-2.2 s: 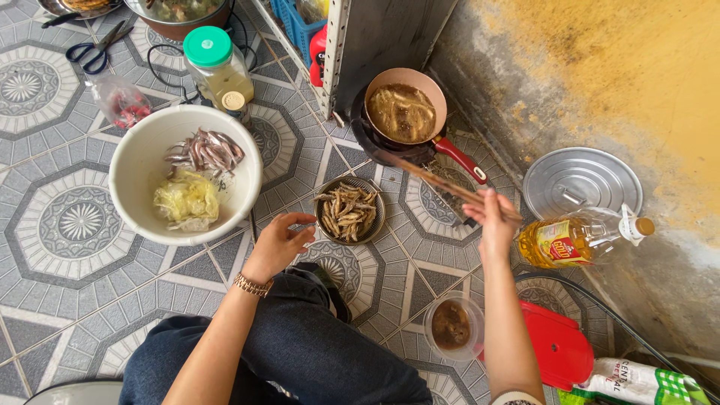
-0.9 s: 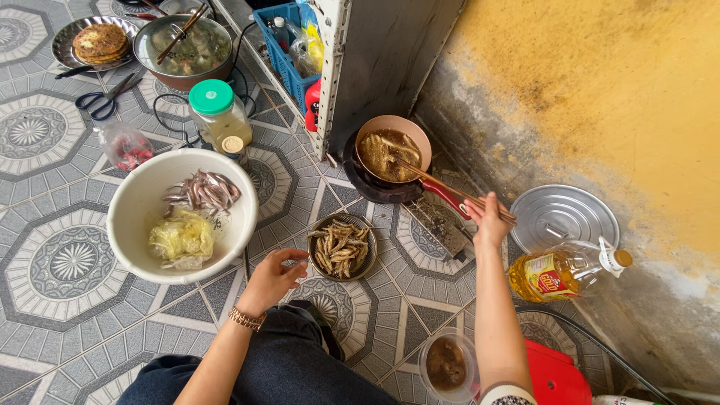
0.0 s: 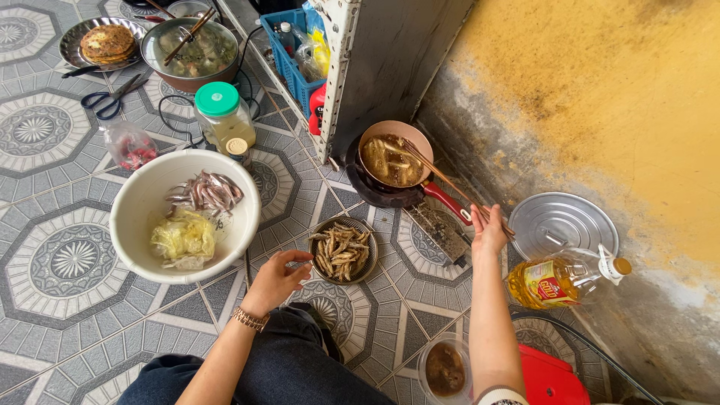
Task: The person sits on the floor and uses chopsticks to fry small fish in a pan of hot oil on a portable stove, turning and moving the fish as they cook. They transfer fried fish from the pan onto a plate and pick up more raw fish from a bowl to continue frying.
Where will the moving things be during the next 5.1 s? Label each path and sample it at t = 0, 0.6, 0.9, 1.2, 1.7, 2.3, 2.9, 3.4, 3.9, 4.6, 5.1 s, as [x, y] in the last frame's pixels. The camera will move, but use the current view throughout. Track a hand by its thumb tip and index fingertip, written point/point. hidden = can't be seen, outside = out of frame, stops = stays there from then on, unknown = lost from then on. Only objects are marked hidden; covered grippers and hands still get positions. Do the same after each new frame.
pair of wooden chopsticks: [457, 189] [456, 207] [427, 247] [414, 270] [449, 217] [429, 187] [438, 183] [433, 185] [431, 181] [420, 153] [424, 167]
small golden fried fish: hidden [405, 169] [360, 212] [355, 246] hidden hidden hidden hidden hidden hidden hidden
right hand: [498, 203]/[488, 207] [490, 214]/[482, 217] [460, 251]/[453, 253] [434, 270]/[428, 274] [470, 224]/[462, 224] [442, 188]/[439, 186] [457, 183]/[453, 184] [439, 181]/[434, 181] [444, 181]/[441, 181] [437, 149]/[430, 153] [434, 161]/[429, 165]

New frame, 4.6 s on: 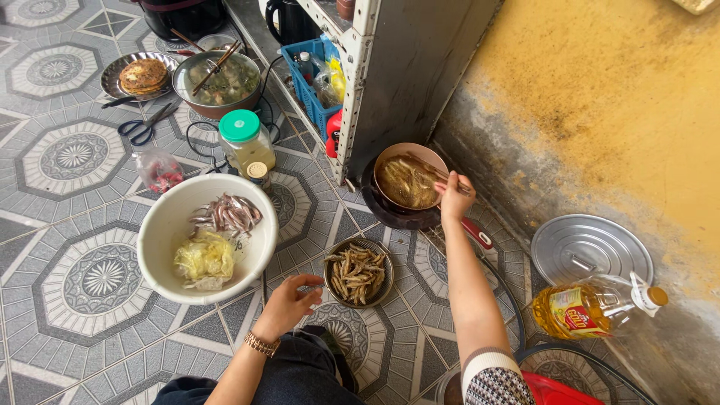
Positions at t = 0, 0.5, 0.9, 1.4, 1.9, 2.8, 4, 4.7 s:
pair of wooden chopsticks: [436, 173] [441, 187] [453, 190] [440, 183] [441, 187] [428, 198] [452, 204] [459, 251]
left hand: [319, 291]/[321, 282] [321, 292]/[323, 282] [320, 291]/[323, 282] [321, 292]/[322, 282] [322, 292]/[324, 282] [324, 291]/[325, 282] [322, 290]/[323, 280] [242, 255]/[247, 242]
right hand: [454, 169]/[447, 173] [451, 181]/[446, 185] [469, 188]/[464, 190] [459, 185]/[453, 187] [444, 180]/[440, 181] [429, 200]/[427, 196] [471, 202]/[466, 204] [488, 267]/[481, 265]

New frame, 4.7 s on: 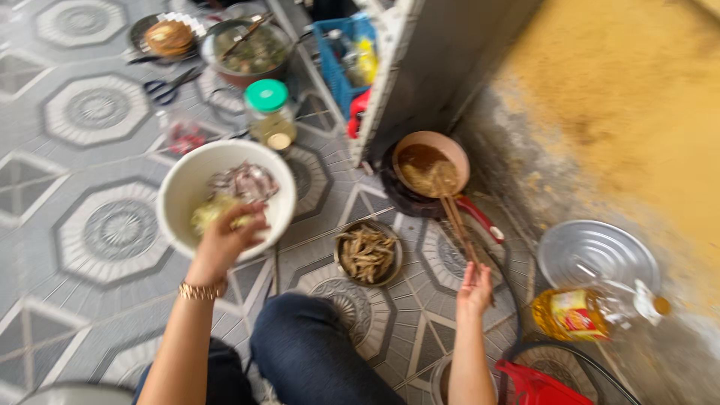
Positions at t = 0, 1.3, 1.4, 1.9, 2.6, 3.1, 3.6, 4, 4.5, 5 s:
pair of wooden chopsticks: [465, 245] [301, 201] [299, 202] [434, 203] [451, 187] [278, 202] [259, 187] [272, 194] [320, 193] [466, 204]
small raw silver fish: hidden [245, 191] [237, 190] [377, 147] [410, 150] [410, 150] [410, 150] [410, 150] hidden hidden
small raw silver fish: hidden hidden hidden hidden hidden hidden hidden [210, 189] [254, 159] [430, 155]
left hand: [259, 221]/[264, 209] [188, 237]/[186, 218] [193, 234]/[190, 216] [206, 237]/[206, 219] [213, 228]/[212, 212] [154, 239]/[148, 219] [161, 255]/[156, 232] [162, 253]/[158, 230] [173, 239]/[168, 219] [191, 228]/[187, 212]
right hand: [493, 263]/[486, 261] [324, 187]/[320, 195] [330, 190]/[324, 199] [473, 222]/[465, 224] [468, 197]/[458, 202] [291, 195]/[288, 195] [266, 177]/[267, 184] [306, 179]/[297, 189] [376, 202]/[359, 205] [492, 211]/[481, 212]

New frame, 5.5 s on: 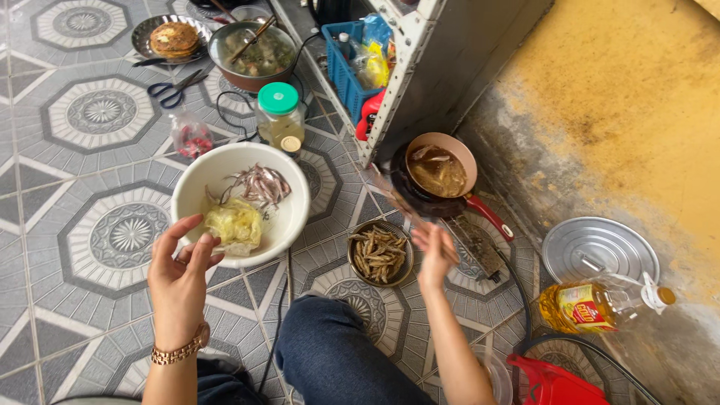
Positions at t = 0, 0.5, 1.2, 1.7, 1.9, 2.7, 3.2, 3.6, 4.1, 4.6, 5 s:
pair of wooden chopsticks: [411, 214] [275, 206] [276, 199] [309, 201] [327, 202] [466, 192] [283, 202] [278, 223] [261, 199] [271, 184] [262, 177]
small raw silver fish: hidden hidden [223, 195] [246, 189] [252, 183] [430, 159] hidden hidden hidden hidden hidden
left hand: [208, 239]/[197, 218] [158, 266]/[147, 243] [162, 280]/[156, 255] [170, 268]/[163, 245] [177, 257]/[169, 234] [205, 246]/[197, 225] [193, 258]/[184, 238] [186, 269]/[176, 246] [197, 268]/[190, 246] stops
right hand: [437, 228]/[429, 223] [295, 194]/[291, 197] [303, 178]/[295, 190] [343, 188]/[333, 197] [369, 193]/[357, 201] [482, 193]/[473, 193] [303, 192]/[298, 196] [287, 208]/[291, 217] [267, 194]/[264, 192] [274, 172]/[274, 177] [270, 161]/[269, 164]

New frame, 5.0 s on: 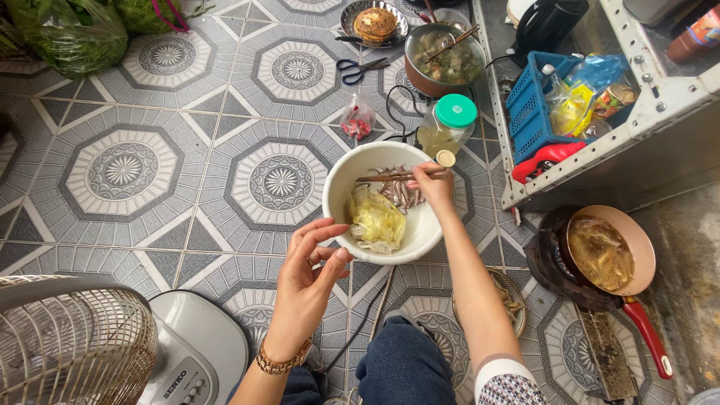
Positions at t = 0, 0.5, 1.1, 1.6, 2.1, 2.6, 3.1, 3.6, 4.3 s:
pair of wooden chopsticks: [399, 177] [392, 180] [422, 188] [618, 287] [600, 266] [617, 281] [457, 220] [403, 186] [425, 191]
small raw silver fish: hidden [360, 184] [366, 173] [565, 220] [572, 232] hidden hidden hidden hidden
left hand: [345, 251]/[345, 229] [343, 250]/[344, 228] [344, 237]/[344, 215] [350, 222]/[349, 201] [358, 223]/[357, 207] [371, 200]/[370, 183] [360, 203]/[359, 185] [350, 226]/[349, 204] [339, 221]/[336, 197]
right hand: [414, 165]/[411, 167] [398, 173]/[396, 173] [447, 185]/[443, 189] [648, 309]/[638, 304] [606, 269]/[606, 266] [647, 295]/[643, 290] [481, 236]/[476, 229] [402, 186]/[401, 184] [456, 190]/[446, 196]

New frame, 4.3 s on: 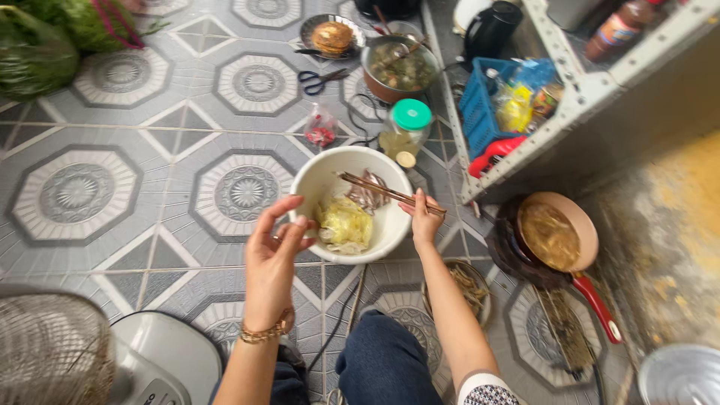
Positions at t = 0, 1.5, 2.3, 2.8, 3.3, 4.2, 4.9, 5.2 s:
pair of wooden chopsticks: [391, 192] [560, 248] [607, 274] [609, 328] [572, 277] [566, 263] [600, 269] [592, 272]
small raw silver fish: [342, 175] [558, 216] stops
small golden fried fish: hidden hidden hidden hidden hidden [511, 233] [542, 234] [538, 243]
left hand: [302, 222]/[298, 199] [318, 215]/[316, 199] [325, 214]/[324, 199] [338, 206]/[337, 193] [339, 208]/[338, 196] [334, 204]/[333, 192] [342, 207]/[341, 194] [344, 207]/[343, 194]
right hand: [420, 189]/[412, 196] [560, 245]/[558, 243] [645, 298]/[630, 288] [642, 350]/[629, 347] [593, 287]/[590, 281] [605, 263]/[590, 268] [630, 268]/[612, 279] [622, 269]/[607, 280]

